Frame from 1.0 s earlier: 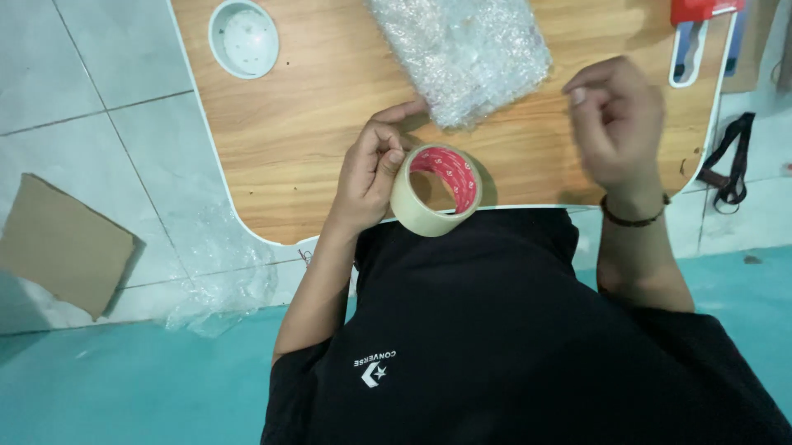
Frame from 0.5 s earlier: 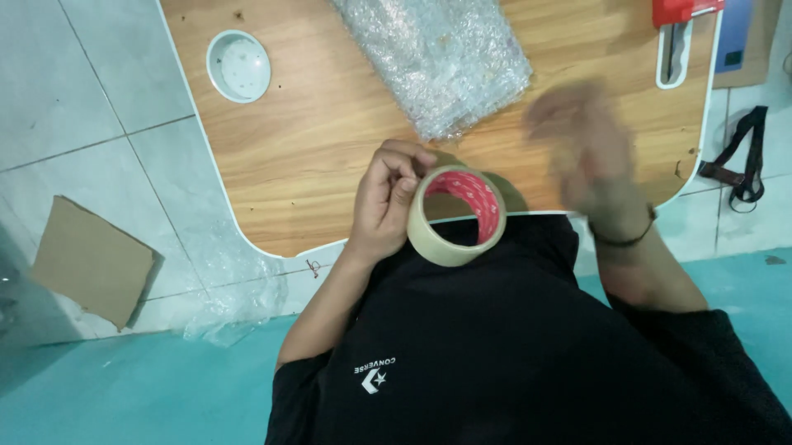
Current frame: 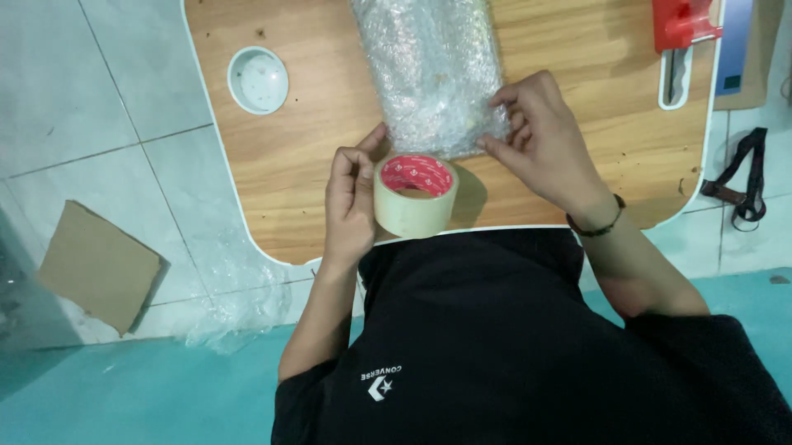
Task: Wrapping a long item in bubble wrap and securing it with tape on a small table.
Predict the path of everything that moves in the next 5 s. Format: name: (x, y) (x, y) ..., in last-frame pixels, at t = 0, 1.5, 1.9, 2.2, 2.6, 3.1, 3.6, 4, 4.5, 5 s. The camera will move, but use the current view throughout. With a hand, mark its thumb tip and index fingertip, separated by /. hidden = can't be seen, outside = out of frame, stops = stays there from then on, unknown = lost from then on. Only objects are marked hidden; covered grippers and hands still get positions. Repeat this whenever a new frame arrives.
roll of clear packing tape: (416, 195) (573, 131) (587, 130) (587, 127) (584, 128) (586, 125) (588, 126) (578, 128) hidden hidden
long bubble-wrapped package: (432, 69) (425, 88) stops
left hand: (371, 164)/(374, 173) (369, 161)/(368, 162) (381, 160)/(382, 159) (381, 158)/(380, 157) (378, 158)/(377, 159) (380, 158)/(379, 157) (380, 159)/(381, 156) (382, 153)/(379, 159) (379, 153)/(379, 157) (375, 154)/(382, 148)
right hand: (485, 141)/(494, 101) (560, 106)/(563, 87) (562, 99)/(578, 97) (557, 99)/(582, 95) (545, 97)/(578, 100) (550, 94)/(583, 92) (552, 95)/(584, 91) (528, 104)/(580, 101) (517, 110)/(563, 121) (516, 114)/(564, 124)

